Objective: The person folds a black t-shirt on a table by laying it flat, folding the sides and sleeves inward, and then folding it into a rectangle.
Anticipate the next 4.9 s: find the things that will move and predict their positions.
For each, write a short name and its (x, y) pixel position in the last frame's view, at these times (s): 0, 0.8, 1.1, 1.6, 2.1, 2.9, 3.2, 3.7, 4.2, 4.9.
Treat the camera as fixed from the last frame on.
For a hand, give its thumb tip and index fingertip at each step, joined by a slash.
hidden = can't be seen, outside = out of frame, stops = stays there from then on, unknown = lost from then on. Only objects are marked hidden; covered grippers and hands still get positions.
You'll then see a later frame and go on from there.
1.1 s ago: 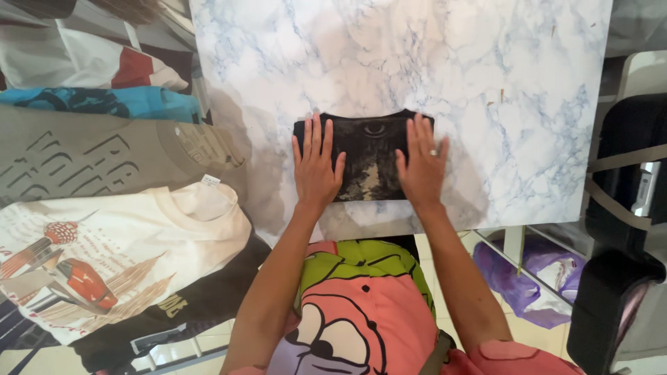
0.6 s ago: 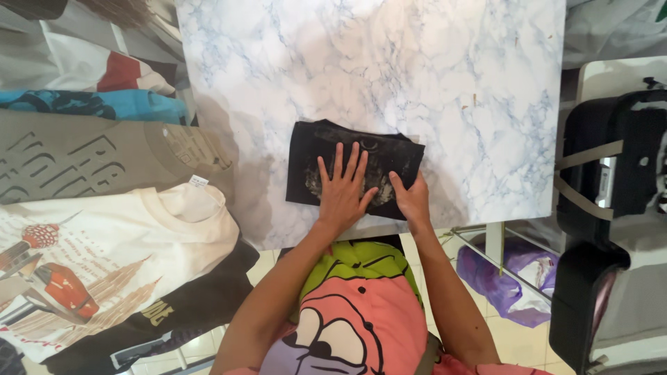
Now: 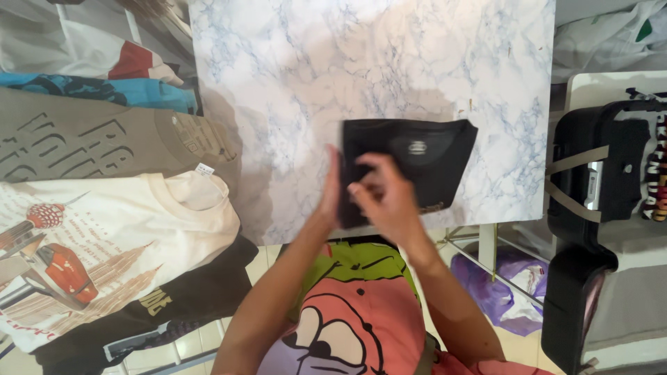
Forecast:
black folded t-shirt: (404, 169) (359, 167) (360, 168) (363, 165) (360, 160) (355, 167) (360, 176) (374, 168) stops
left hand: (327, 149)/(371, 158) (305, 162)/(296, 160) (302, 151)/(297, 148) (299, 142)/(300, 144) (300, 133)/(298, 138) (311, 159)/(296, 158) (315, 161)/(303, 162) (331, 159)/(318, 145) (358, 173)/(351, 139) (330, 168)/(314, 141)
right hand: (356, 187)/(365, 162) (411, 184)/(420, 181) (416, 160)/(423, 156) (430, 145)/(427, 147) (422, 136)/(422, 135) (391, 177)/(400, 175) (402, 181)/(408, 183) (418, 175)/(432, 164) (379, 175)/(385, 150) (407, 183)/(431, 169)

